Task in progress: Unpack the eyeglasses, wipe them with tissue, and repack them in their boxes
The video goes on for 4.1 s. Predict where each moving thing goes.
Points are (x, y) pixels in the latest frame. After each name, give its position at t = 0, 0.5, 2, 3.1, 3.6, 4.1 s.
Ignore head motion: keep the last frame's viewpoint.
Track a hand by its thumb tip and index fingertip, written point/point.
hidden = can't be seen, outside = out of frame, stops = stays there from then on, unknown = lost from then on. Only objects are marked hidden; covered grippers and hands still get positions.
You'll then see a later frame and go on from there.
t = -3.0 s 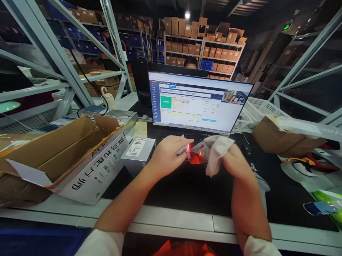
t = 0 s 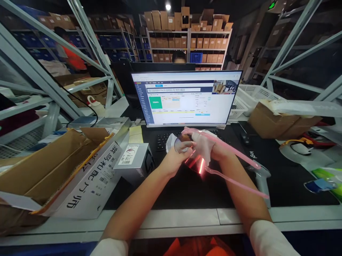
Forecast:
pink sports sunglasses: (197, 155) (188, 148) (187, 150) (186, 142) (188, 142) (167, 145)
white wiping tissue: (204, 144) (199, 139) (193, 162) hidden (202, 149) hidden
left hand: (193, 150)/(195, 145) (188, 142)/(189, 140) (190, 148)/(191, 141) (174, 143)/(171, 137) (179, 144)/(177, 138) (167, 141)/(174, 136)
right hand: (193, 143)/(183, 135) (199, 131)/(204, 132) (189, 153)/(188, 152) unknown

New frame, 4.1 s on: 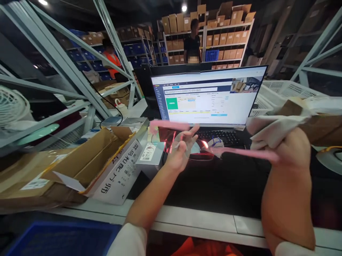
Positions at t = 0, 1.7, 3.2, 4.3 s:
pink sports sunglasses: (184, 144) (169, 136) (193, 132) (186, 138)
white wiping tissue: hidden (298, 159) (302, 167) (302, 167)
translucent white sleeve: (194, 148) (194, 148) (194, 148) (255, 170)
left hand: (184, 140)/(191, 136) (171, 131)/(176, 126) (193, 137)/(189, 132) (184, 137)/(183, 133)

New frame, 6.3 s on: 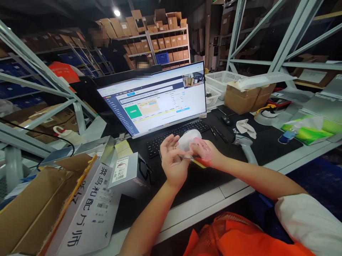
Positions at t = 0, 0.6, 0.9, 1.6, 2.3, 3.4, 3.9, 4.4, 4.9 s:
pink sports sunglasses: (197, 156) (214, 171) (203, 154) (201, 150) hidden hidden hidden hidden hidden
translucent white sleeve: (190, 140) (207, 166) (202, 152) (201, 151) (198, 155) (214, 157) (205, 159) (230, 148) (208, 152)
grey pouch with blue drawstring: (187, 137) (187, 137) (187, 137) (187, 137) (187, 137) (191, 134) (188, 140) (196, 162) (193, 169)
left hand: (192, 151)/(186, 155) (209, 167)/(207, 159) (202, 153)/(193, 143) (191, 152)/(192, 154) (183, 151)/(187, 152) (189, 134)/(192, 133) (177, 145)/(189, 147) (196, 165)/(202, 152) (195, 171)/(201, 152)
right hand: (187, 149)/(194, 156) (205, 159)/(211, 161) (204, 142)/(209, 148) (200, 141)/(206, 148) (204, 137)/(212, 148) (203, 141)/(205, 148) (207, 153)/(200, 157) (262, 121)/(238, 129) (235, 165)/(219, 155)

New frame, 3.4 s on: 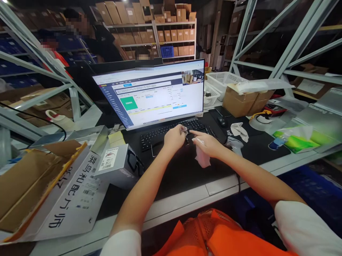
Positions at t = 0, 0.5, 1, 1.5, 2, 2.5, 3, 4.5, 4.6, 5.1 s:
translucent white sleeve: (203, 155) (189, 157) (214, 147) (196, 150) (196, 158) (194, 166) hidden hidden hidden hidden
grey pouch with blue drawstring: (183, 132) (174, 137) (183, 158) (179, 165) (179, 154) (182, 169) (160, 170) (185, 155) (184, 157) (186, 153)
left hand: (182, 131)/(184, 130) (163, 140)/(175, 143) (183, 161)/(191, 149) (181, 167)/(189, 150) (178, 162)/(189, 144) (180, 167)/(196, 157) (191, 166)/(201, 158) (178, 154)/(182, 152) (178, 154)/(181, 152) (176, 150)/(168, 159)
right hand: (194, 139)/(195, 147) (191, 150)/(185, 154) (247, 125)/(225, 130) (216, 165)/(204, 153) (203, 157)/(196, 156) (198, 159)/(191, 161) (190, 163)/(191, 171) (191, 160)/(191, 157) (191, 160)/(191, 160) (212, 136)/(218, 147)

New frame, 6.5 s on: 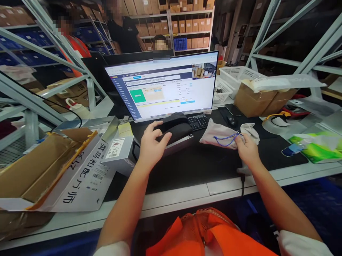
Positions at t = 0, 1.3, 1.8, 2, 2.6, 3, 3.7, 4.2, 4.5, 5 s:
grey pouch with blue drawstring: (220, 136) (183, 171) (179, 171) (177, 171) (181, 169) (187, 166) (186, 165) (183, 166) (173, 173) (180, 171)
black glasses case: (174, 129) (180, 175) (180, 174) (178, 174) (180, 172) (183, 170) (187, 168) (184, 169) (179, 172) (181, 171)
left hand: (169, 135)/(161, 145) (178, 179)/(174, 173) (171, 187)/(173, 183) (172, 184)/(170, 175) (177, 185)/(177, 181) (176, 174)/(173, 173) (182, 179)/(183, 167) (168, 172)/(173, 179) (166, 175)/(170, 172) (173, 170)/(177, 168)
right hand: (236, 137)/(234, 137) (200, 170)/(193, 167) (193, 162)/(194, 165) (190, 169)/(187, 171) (188, 176)/(177, 180) (187, 185)/(177, 186) (203, 161)/(198, 162) (197, 153)/(199, 159) (171, 177)/(175, 175) (185, 180)/(180, 173)

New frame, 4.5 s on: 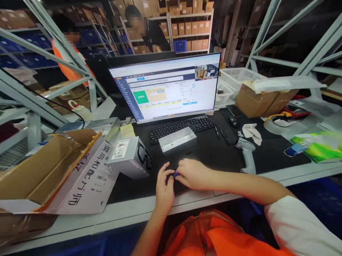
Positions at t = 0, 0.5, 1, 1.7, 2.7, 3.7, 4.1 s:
grey pouch with blue drawstring: (176, 174) (183, 171) (187, 168) hidden hidden hidden hidden
black glasses case: (183, 172) (185, 171) (189, 172) (194, 169) (198, 166) (182, 169) (182, 157)
left hand: (169, 175)/(173, 173) (176, 170)/(181, 168) (187, 186)/(185, 161) (192, 183)/(194, 165) (192, 181)/(191, 156) (166, 163)/(171, 164) (158, 152)/(166, 148)
right hand: (175, 178)/(179, 175) (190, 180)/(185, 173) (194, 182)/(186, 158) (196, 162)/(197, 161) (207, 162)/(214, 167) (196, 165)/(198, 165) (196, 159)/(194, 152)

